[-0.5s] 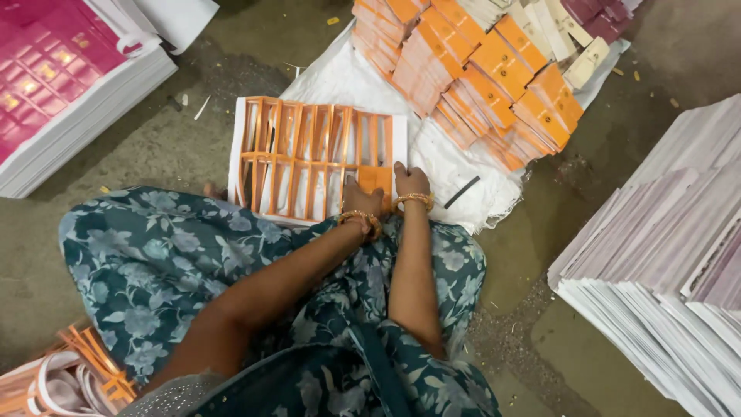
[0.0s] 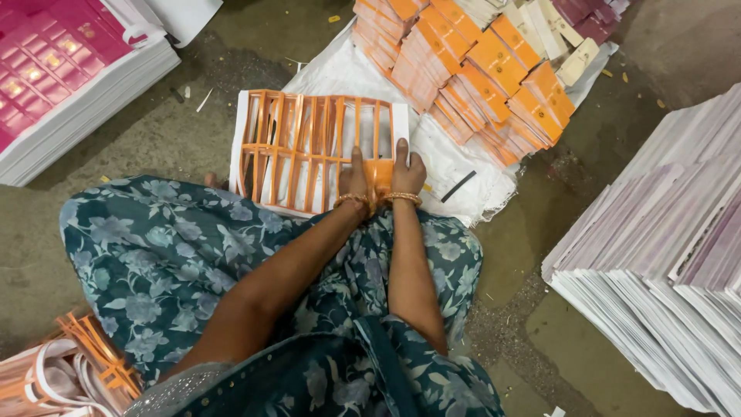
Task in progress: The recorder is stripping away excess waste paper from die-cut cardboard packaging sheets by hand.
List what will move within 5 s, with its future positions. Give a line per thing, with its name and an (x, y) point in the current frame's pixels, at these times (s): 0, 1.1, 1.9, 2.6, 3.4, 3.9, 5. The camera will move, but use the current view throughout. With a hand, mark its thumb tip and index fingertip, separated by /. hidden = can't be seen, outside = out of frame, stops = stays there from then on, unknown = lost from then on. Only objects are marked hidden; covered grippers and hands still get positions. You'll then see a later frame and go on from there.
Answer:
small bunch of orange cards: (379, 176) (368, 191) (409, 161) (391, 3) outside hidden hidden
left hand: (357, 150)/(375, 173) (356, 151)/(367, 172) (378, 181)/(358, 162) outside/(383, 15) outside (390, 196)/(370, 171) (378, 168)/(390, 189)
right hand: (400, 141)/(402, 163) (366, 164)/(371, 164) (443, 140)/(436, 144) (441, 131)/(431, 131) (439, 129)/(430, 132) (403, 158)/(407, 173) (403, 155)/(405, 177)

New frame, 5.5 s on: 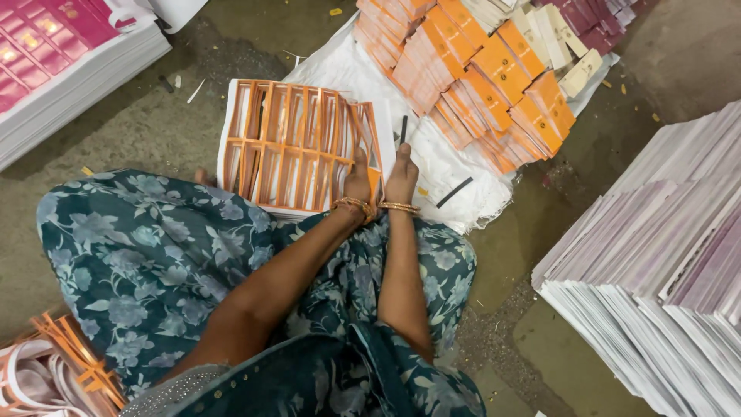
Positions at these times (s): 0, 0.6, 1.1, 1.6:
small bunch of orange cards: (373, 185) (373, 183) (381, 189) (404, 179)
left hand: (356, 151)/(379, 179) (360, 143)/(377, 166) (357, 136)/(363, 166) (364, 142)/(369, 170)
right hand: (408, 145)/(389, 164) (387, 158)/(389, 159) (389, 174)/(388, 171) (423, 161)/(421, 168)

